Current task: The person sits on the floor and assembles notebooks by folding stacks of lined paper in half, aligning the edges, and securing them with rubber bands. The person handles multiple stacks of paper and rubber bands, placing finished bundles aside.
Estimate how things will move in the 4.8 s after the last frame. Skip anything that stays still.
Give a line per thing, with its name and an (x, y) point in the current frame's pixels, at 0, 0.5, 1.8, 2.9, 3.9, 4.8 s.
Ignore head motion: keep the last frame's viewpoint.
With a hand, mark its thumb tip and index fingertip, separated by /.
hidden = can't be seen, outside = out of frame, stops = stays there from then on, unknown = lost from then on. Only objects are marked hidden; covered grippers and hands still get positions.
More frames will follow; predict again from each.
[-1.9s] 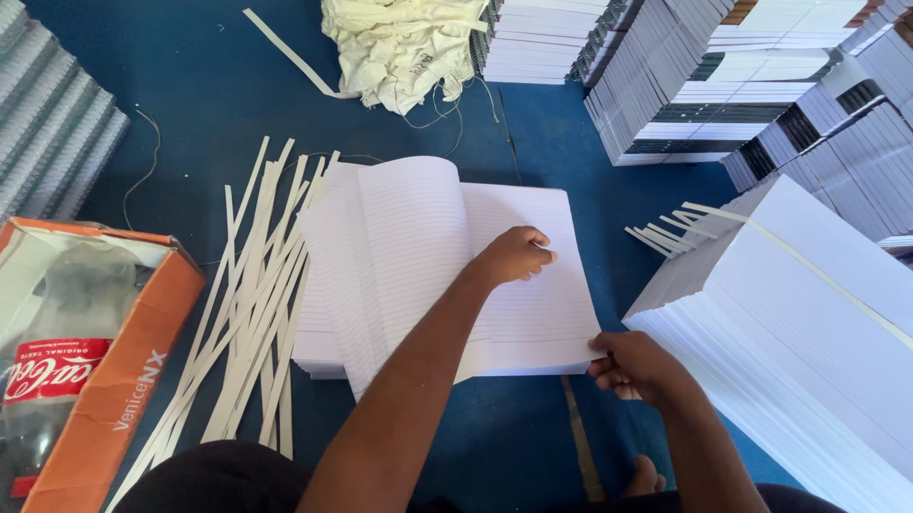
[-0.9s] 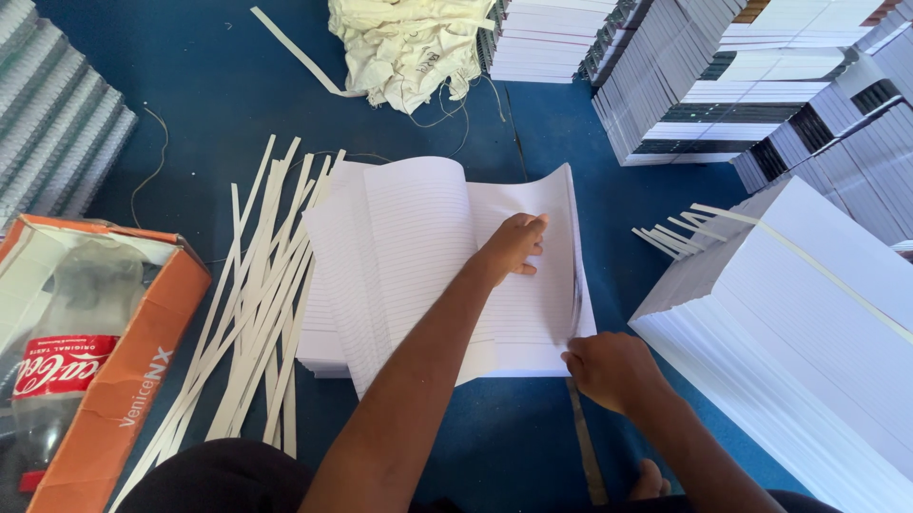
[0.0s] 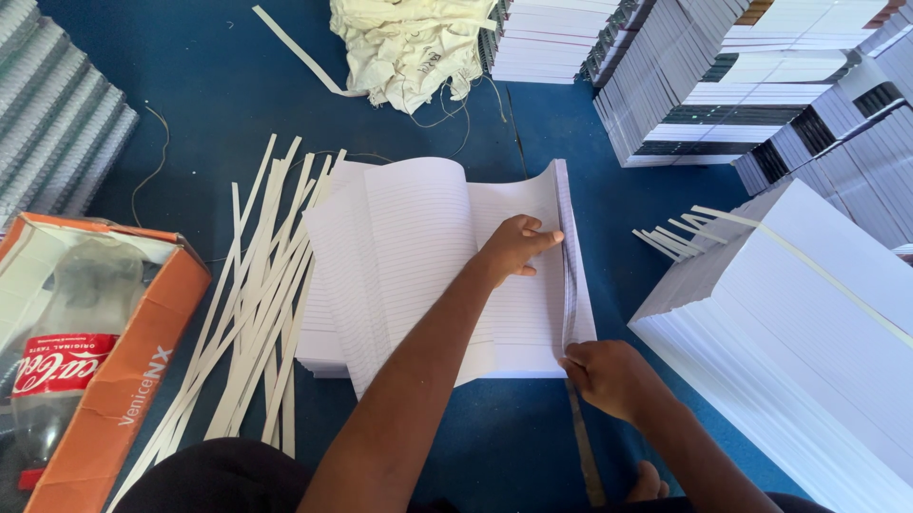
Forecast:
left hand: (561, 236)/(538, 225) (548, 250)/(524, 208) (558, 222)/(538, 212) (549, 236)/(537, 215) (562, 225)/(542, 219) (552, 228)/(542, 242)

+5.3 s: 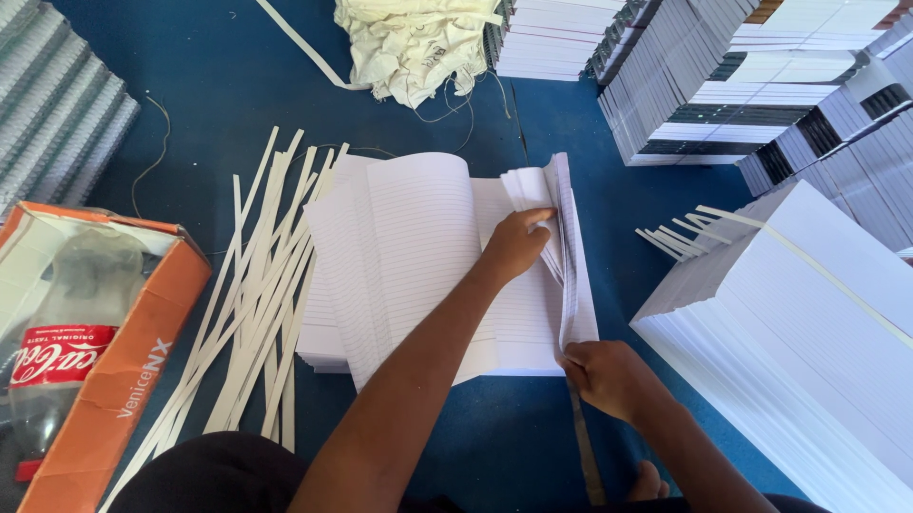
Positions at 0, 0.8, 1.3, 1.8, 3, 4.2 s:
left hand: (548, 229)/(554, 209) (562, 228)/(554, 218) (548, 229)/(527, 187) (561, 226)/(551, 215) (547, 231)/(556, 203) (564, 231)/(547, 215)

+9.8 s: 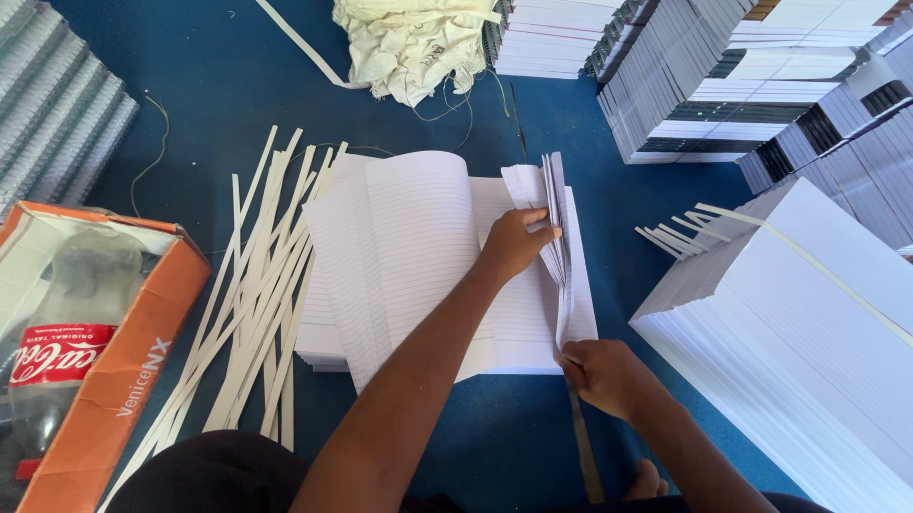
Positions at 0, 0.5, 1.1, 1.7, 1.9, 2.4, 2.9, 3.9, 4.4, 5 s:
left hand: (558, 232)/(550, 214) (547, 234)/(522, 173) (562, 225)/(544, 208) (560, 229)/(544, 207) (558, 229)/(545, 207) (555, 230)/(549, 209) (548, 230)/(551, 207) (561, 231)/(546, 210) (550, 231)/(543, 232) (548, 227)/(542, 232)
right hand: (563, 363)/(565, 368) (562, 363)/(563, 368) (563, 362)/(565, 372) (564, 364)/(565, 370) (562, 363)/(567, 372) (563, 364)/(566, 372) (562, 364)/(565, 371) (561, 364)/(563, 371) (558, 363)/(587, 377) (586, 316)/(581, 328)

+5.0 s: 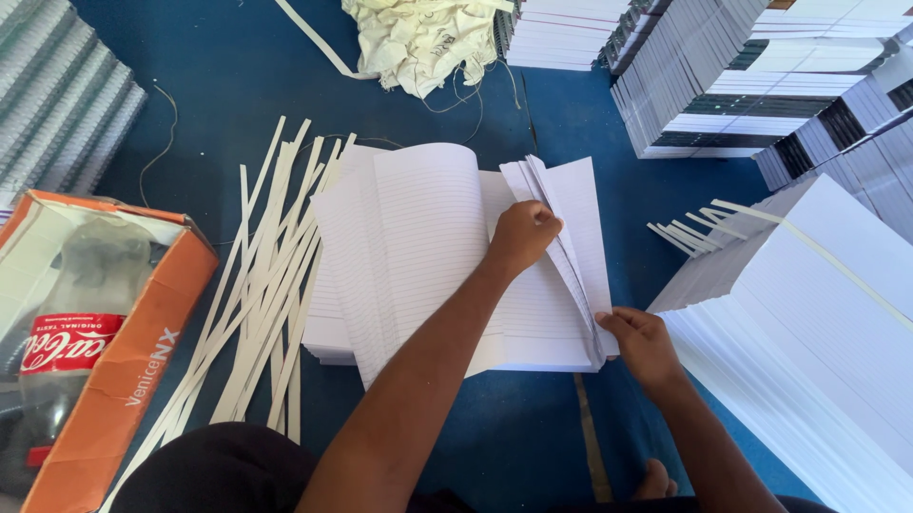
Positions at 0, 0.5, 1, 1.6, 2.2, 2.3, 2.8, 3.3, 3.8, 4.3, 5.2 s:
left hand: (561, 222)/(554, 226) (559, 225)/(550, 229) (561, 223)/(554, 228) (568, 222)/(558, 225) (501, 232)/(515, 201) (478, 249)/(468, 202) (492, 267)/(438, 212) (550, 273)/(530, 203) (646, 267)/(648, 206) (656, 255)/(644, 210) (566, 388)/(563, 387)
right hand: (599, 312)/(593, 325) (591, 316)/(594, 332) (593, 325)/(613, 300) (602, 297)/(601, 296) (594, 320)/(600, 310) (592, 323)/(601, 313) (594, 324)/(584, 306) (615, 295)/(585, 309) (670, 285)/(603, 305) (690, 289)/(598, 308) (600, 323)/(604, 314)

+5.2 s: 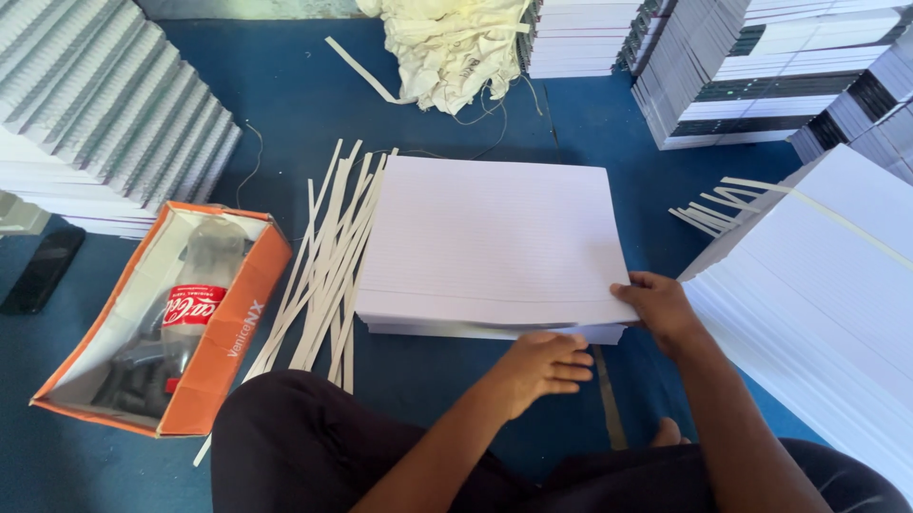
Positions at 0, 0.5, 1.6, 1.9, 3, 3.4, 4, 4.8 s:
left hand: (576, 333)/(580, 341) (502, 299)/(535, 319) (373, 261)/(381, 273) (383, 263)/(385, 273) (381, 276)/(378, 269) (387, 236)/(390, 255) (403, 204)/(397, 219) (403, 199)/(393, 214)
right hand: (614, 284)/(623, 280) (625, 262)/(626, 263) (616, 283)/(618, 285) (613, 276)/(620, 285) (609, 278)/(618, 283) (614, 246)/(632, 253) (594, 227)/(614, 243) (598, 235)/(610, 237)

